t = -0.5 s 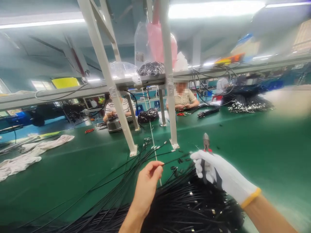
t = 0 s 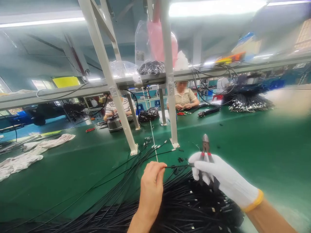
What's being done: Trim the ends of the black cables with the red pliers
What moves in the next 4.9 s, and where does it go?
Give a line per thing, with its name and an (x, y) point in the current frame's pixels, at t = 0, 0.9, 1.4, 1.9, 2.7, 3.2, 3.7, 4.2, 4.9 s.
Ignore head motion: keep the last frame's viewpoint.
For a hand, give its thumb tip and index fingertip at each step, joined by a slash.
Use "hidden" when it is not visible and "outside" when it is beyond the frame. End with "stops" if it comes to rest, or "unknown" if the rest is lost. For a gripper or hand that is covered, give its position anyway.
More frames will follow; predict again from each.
red-handled cutting pliers: (207, 153) (182, 173) (181, 174) (181, 175) (181, 175) (181, 175) (178, 180) (181, 183) (180, 186)
black cable with connector: (169, 167) (152, 169) (152, 170) (153, 169) (155, 169) (152, 167) (160, 172) (161, 174) (160, 175)
left hand: (162, 168)/(168, 167) (166, 167)/(166, 169) (165, 170)/(167, 171) (164, 170)/(166, 169) (165, 171)/(166, 169) (161, 168)/(160, 168) (167, 178)/(170, 174) (168, 182)/(171, 179) (168, 184)/(171, 182)
right hand: (193, 161)/(190, 163) (187, 172)/(186, 163) (187, 173)/(184, 160) (186, 174)/(189, 173) (185, 175)/(192, 179) (183, 177)/(189, 174) (186, 178)/(180, 162) (187, 182)/(185, 173) (185, 184)/(190, 185)

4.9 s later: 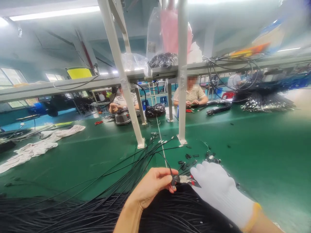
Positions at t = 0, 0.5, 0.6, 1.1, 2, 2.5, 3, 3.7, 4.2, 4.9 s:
red-handled cutting pliers: (189, 180) (191, 173) (191, 172) (190, 174) (189, 174) (188, 173) (187, 173) (187, 172) (190, 171) (184, 169)
black cable with connector: (170, 168) (164, 164) (164, 164) (166, 165) (165, 163) (164, 164) (163, 161) (162, 161) (167, 161) (162, 166)
left hand: (178, 177)/(181, 175) (173, 167)/(172, 167) (172, 166)/(171, 166) (176, 168)/(175, 167) (175, 166)/(174, 166) (174, 164)/(172, 165) (174, 163)/(171, 165) (173, 162)/(171, 165) (178, 168)/(177, 162) (169, 167)/(172, 162)
right hand: (194, 179)/(199, 180) (192, 174)/(199, 176) (192, 174)/(196, 171) (191, 175)/(196, 169) (191, 175)/(193, 165) (190, 174)/(193, 166) (188, 173)/(199, 180) (189, 171)/(198, 174) (194, 170)/(199, 175) (189, 169)/(193, 168)

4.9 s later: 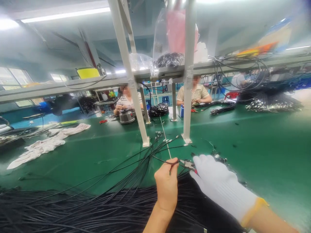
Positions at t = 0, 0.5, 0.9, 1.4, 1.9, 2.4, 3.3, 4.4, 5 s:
red-handled cutting pliers: (191, 166) (186, 166) (185, 165) (186, 165) (195, 164) (190, 171) (191, 172) (197, 173) (221, 159)
black cable with connector: (169, 163) (167, 165) (166, 165) (167, 164) (171, 163) (174, 166) (177, 168) (182, 159) (186, 158)
left hand: (176, 164)/(179, 159) (172, 163)/(176, 159) (171, 162)/(173, 158) (173, 162)/(175, 158) (172, 154)/(173, 161) (178, 158)/(178, 166) (181, 157)/(183, 168) (189, 167)/(185, 177) (193, 170)/(186, 179)
right hand: (196, 166)/(200, 166) (192, 167)/(196, 169) (191, 166)/(194, 170) (192, 165)/(196, 170) (197, 164)/(198, 161) (195, 172)/(192, 163) (197, 169)/(195, 166) (193, 184)/(194, 196) (207, 147)/(204, 156)

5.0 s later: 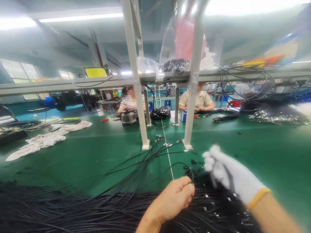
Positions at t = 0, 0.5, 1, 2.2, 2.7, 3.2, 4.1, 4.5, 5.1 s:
red-handled cutting pliers: (225, 172) hidden hidden (193, 174) (194, 174) (194, 175) (200, 171) (193, 182) (198, 178)
black cable with connector: (187, 168) (181, 166) (179, 164) (178, 164) (179, 165) (178, 165) (178, 164) (177, 166) (181, 171)
left hand: (194, 182)/(186, 190) (187, 176)/(189, 180) (184, 174)/(186, 179) (183, 177)/(183, 181) (183, 178)/(183, 182) (182, 178)/(182, 185) (181, 175)/(186, 180) (190, 175)/(191, 181) (185, 179)/(192, 180)

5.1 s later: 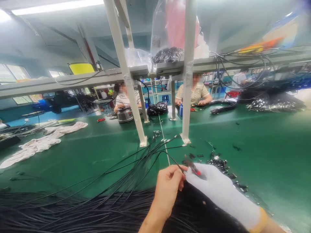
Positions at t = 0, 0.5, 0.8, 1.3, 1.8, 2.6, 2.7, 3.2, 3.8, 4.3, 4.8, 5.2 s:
red-handled cutting pliers: (195, 170) (198, 164) (198, 163) (198, 167) (199, 167) (196, 176) (196, 176) (199, 174) (185, 187) (199, 171) (195, 174) (196, 175)
black cable with connector: (177, 165) (180, 164) (180, 163) (180, 165) (180, 167) (178, 166) (178, 165) (180, 167) (176, 167) (165, 160) (168, 158) (169, 159)
left hand: (182, 172)/(189, 173) (185, 169)/(192, 171) (186, 170)/(193, 175) (190, 171)/(192, 169) (188, 173)/(191, 171) (187, 173)/(185, 178) (186, 173)/(184, 178) (189, 171)/(187, 177) (183, 175)/(179, 178) (170, 158)/(171, 161) (177, 161)/(177, 162) (177, 162)/(178, 163)
right hand: (186, 174)/(193, 182) (189, 169)/(196, 189) (188, 172)/(194, 189) (189, 176)/(195, 187) (187, 178)/(196, 193) (192, 177)/(197, 187) (192, 177)/(196, 187) (191, 176)/(195, 186) (191, 185)/(193, 189) (195, 173)/(199, 178) (194, 177)/(200, 183) (195, 177)/(202, 185)

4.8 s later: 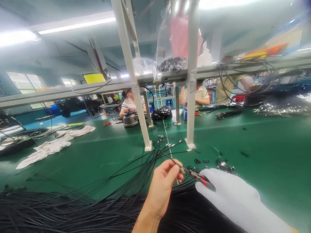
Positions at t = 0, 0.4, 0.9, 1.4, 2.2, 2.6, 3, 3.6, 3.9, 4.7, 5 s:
red-handled cutting pliers: (201, 179) (203, 181) (204, 186) (199, 185) (198, 184) (193, 182) (193, 180) (193, 180) (200, 188) (192, 178) (193, 178)
black cable with connector: (174, 162) (176, 163) (177, 165) (181, 168) (180, 171) (173, 171) (173, 172) (173, 171) (158, 166) (172, 170) (175, 172)
left hand: (183, 165)/(183, 166) (183, 166)/(185, 167) (182, 167)/(184, 168) (177, 167)/(182, 162) (177, 165)/(184, 172) (175, 158)/(178, 172) (176, 159)/(177, 173) (175, 158)/(177, 172) (150, 150)/(153, 160) (175, 161)/(172, 171) (178, 162)/(174, 175)
right hand: (201, 182)/(207, 189) (202, 183)/(209, 191) (203, 190)/(217, 198) (197, 199)/(202, 210) (196, 184)/(206, 195) (196, 181)/(200, 185) (196, 177)/(196, 177) (197, 177)/(196, 173) (198, 180)/(195, 181) (197, 174)/(195, 164) (197, 174)/(196, 166)

